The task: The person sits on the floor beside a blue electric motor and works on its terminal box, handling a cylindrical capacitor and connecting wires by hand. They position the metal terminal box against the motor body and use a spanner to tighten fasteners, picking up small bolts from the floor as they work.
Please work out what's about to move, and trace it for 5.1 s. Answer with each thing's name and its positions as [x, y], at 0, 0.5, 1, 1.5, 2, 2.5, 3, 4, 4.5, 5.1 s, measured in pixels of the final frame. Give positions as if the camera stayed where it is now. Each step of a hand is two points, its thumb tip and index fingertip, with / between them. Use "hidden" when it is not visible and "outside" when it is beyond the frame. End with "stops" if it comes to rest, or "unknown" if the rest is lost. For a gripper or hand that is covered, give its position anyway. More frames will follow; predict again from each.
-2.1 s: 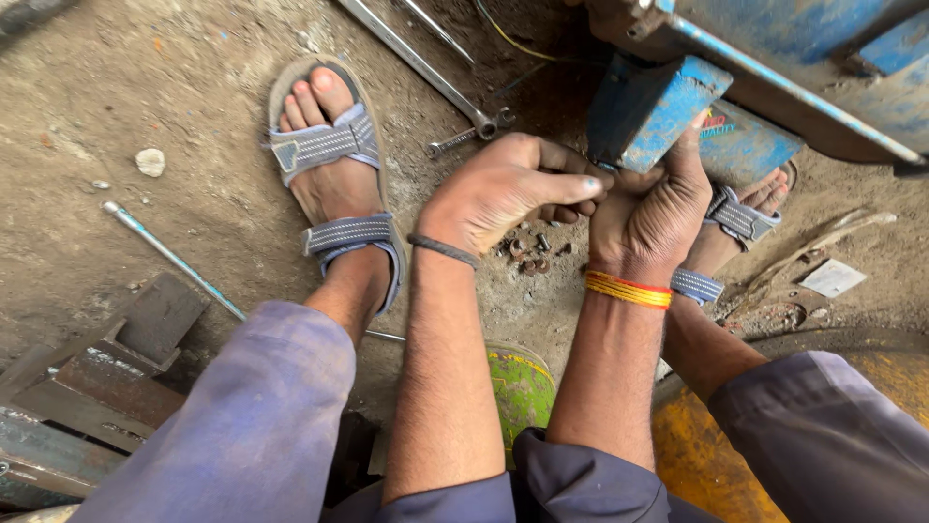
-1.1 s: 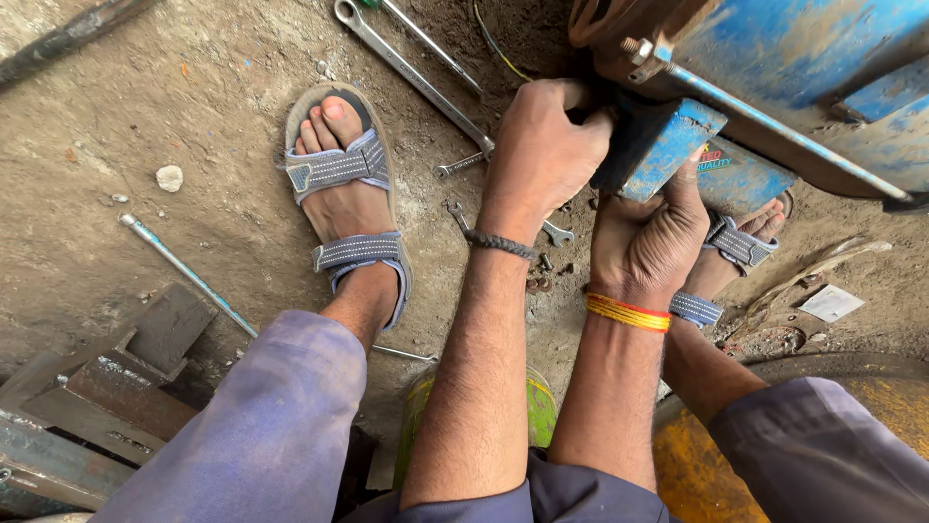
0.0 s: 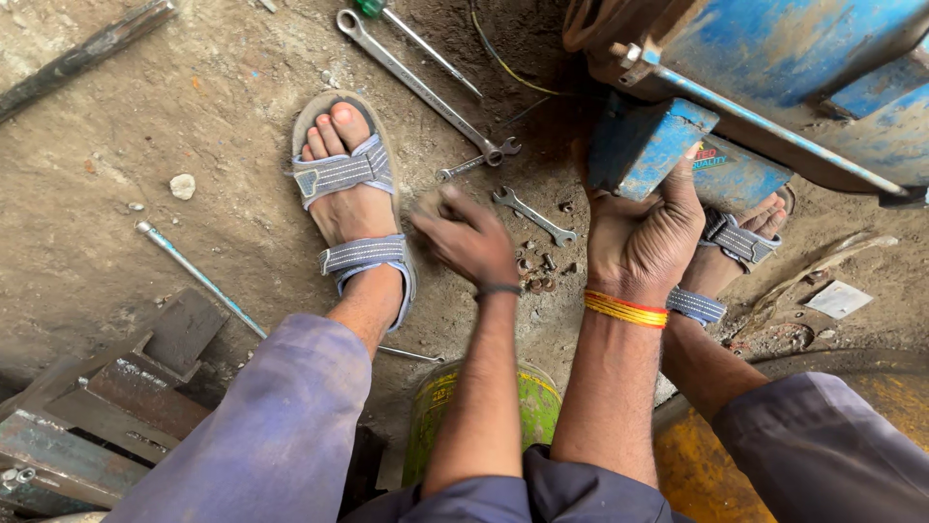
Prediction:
small open-ended spanner: [459, 217] [459, 217] [462, 217] [469, 178] [488, 139] [514, 89] [528, 83] [427, 133] stops
blue metal terminal box: [653, 147] [656, 146] [654, 145] [657, 132] [665, 141] [666, 145] [654, 148] [619, 159] [656, 144] [665, 145]
left hand: [444, 181]/[434, 187] [479, 221]/[466, 235] [473, 221]/[458, 234] [488, 178]/[479, 167] [538, 98]/[564, 39] [509, 76]/[549, 82] [529, 83]/[546, 83] [584, 218]/[569, 214] [481, 157]/[436, 133] [483, 169]/[463, 159]
right hand: [692, 150]/[683, 116] [695, 146]/[679, 112] [692, 146]/[678, 110] [697, 134]/[679, 101] [704, 141]/[688, 100] [698, 144]/[687, 109] [692, 148]/[679, 112] [663, 162]/[667, 143] [690, 141]/[676, 110] [702, 144]/[690, 109]

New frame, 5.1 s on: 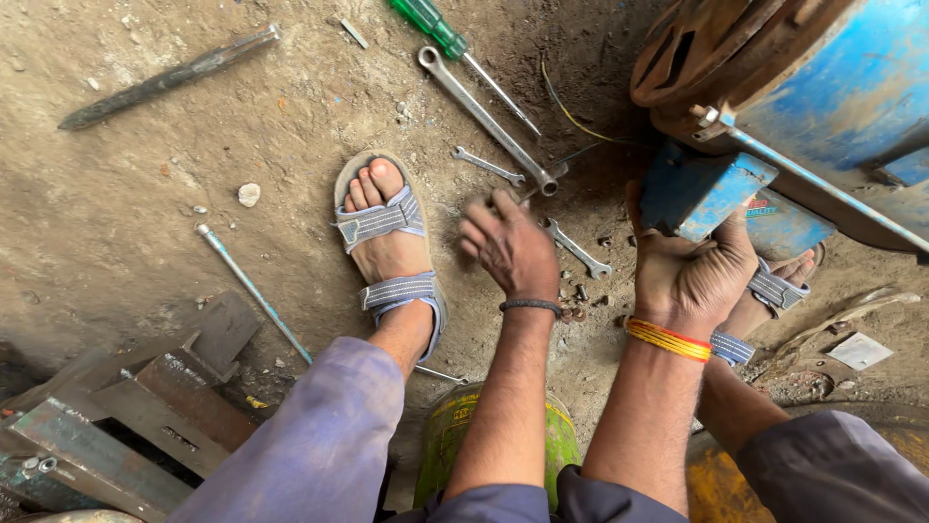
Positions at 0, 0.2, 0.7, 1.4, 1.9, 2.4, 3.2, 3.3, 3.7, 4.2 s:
medium open-ended spanner: [541, 185] [562, 183] [616, 194] [587, 150] [579, 130] [587, 142] [615, 147] stops
left hand: [525, 201]/[508, 190] [558, 208]/[543, 197] [628, 122]/[611, 107] [605, 140]/[625, 143] [590, 125]/[597, 140] [568, 114]/[587, 131] [584, 119]/[611, 133] [585, 119]/[612, 133] [583, 116]/[610, 133] [599, 109]/[627, 133]

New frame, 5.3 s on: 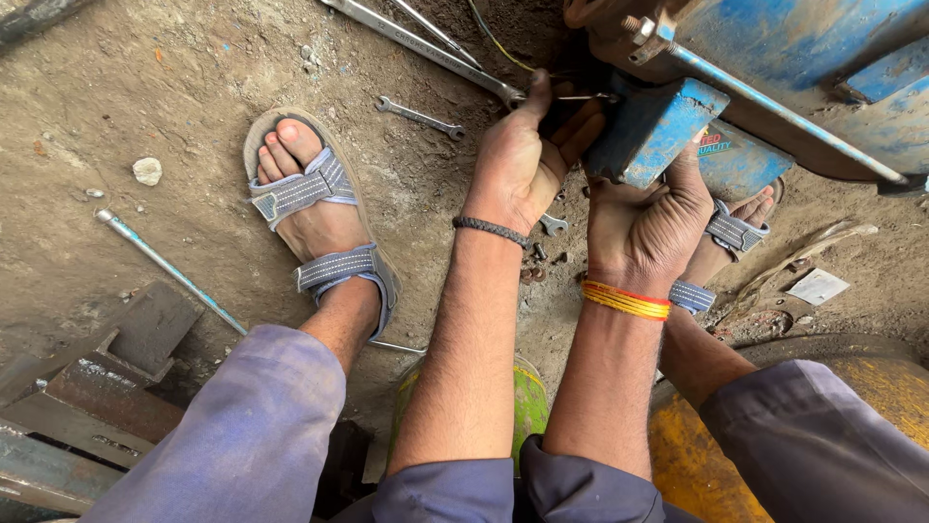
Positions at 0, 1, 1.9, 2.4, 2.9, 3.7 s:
medium open-ended spanner: [573, 97] [532, 85] [562, 108] [579, 94] [584, 90] [567, 97]
left hand: [541, 67]/[570, 73] [505, 53]/[537, 66] [586, 75]/[597, 84] [543, 60]/[571, 64] [554, 42]/[579, 53] [529, 70]/[559, 73]
right hand: [696, 133]/[681, 100] [687, 134]/[680, 99] [688, 132]/[655, 102] [695, 136]/[686, 103] stops

